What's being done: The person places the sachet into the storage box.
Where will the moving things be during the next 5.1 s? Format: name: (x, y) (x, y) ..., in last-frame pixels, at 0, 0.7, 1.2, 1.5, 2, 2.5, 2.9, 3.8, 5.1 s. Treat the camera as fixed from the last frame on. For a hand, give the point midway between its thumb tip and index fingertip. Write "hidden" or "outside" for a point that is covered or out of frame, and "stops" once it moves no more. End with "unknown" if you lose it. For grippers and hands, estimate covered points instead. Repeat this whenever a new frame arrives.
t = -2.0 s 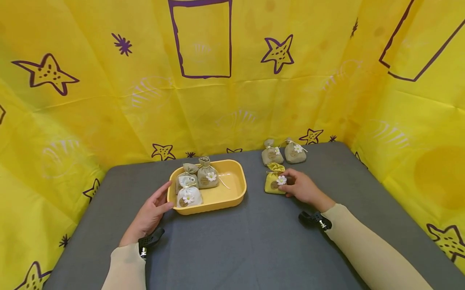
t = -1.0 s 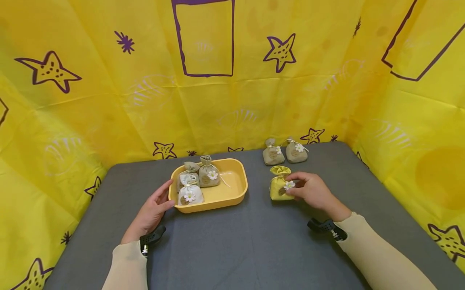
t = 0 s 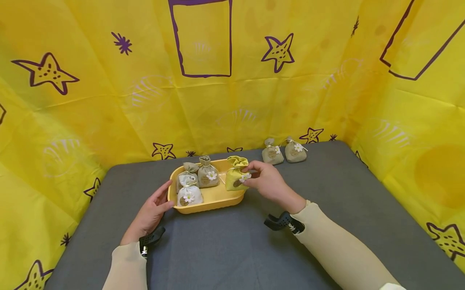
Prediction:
yellow sachet with white flower: (236, 177) (213, 187) stops
right hand: (240, 179) (213, 188) (212, 189) (211, 190) (210, 191) (212, 190) (210, 186) (213, 182) (300, 166)

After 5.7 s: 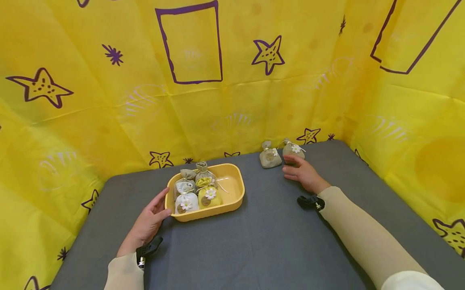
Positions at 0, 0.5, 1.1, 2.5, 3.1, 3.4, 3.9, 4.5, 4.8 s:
beige burlap sachet with white flower: (270, 157) (270, 157) (270, 157) (268, 162) (271, 166) (272, 169) (258, 163) (237, 161) (232, 164)
right hand: (282, 162) (277, 161) (272, 157) (268, 164) (272, 166) (274, 169) (263, 164) (243, 163) (237, 164)

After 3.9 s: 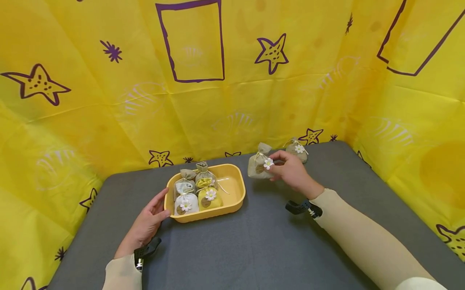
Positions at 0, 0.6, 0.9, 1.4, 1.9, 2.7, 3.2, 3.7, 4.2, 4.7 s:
beige burlap sachet with white flower: (260, 164) (239, 162) (233, 165) (230, 167) (225, 174) (227, 178) stops
right hand: (265, 165) (244, 164) (238, 165) (232, 167) (228, 172) (244, 166) (292, 183) (324, 173) (324, 156) (316, 148)

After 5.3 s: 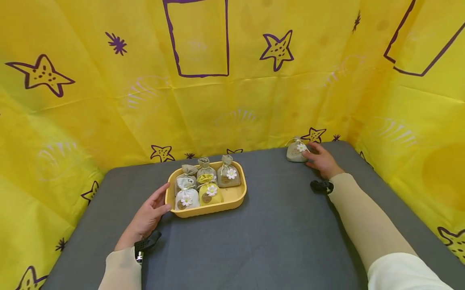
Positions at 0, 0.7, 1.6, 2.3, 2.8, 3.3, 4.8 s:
beige burlap sachet with white flower: (297, 151) (297, 153) (294, 159) (280, 178) (272, 180) (255, 178) (230, 185)
right hand: (304, 147) (300, 157) (297, 161) (285, 179) (278, 182) (262, 181) (236, 182)

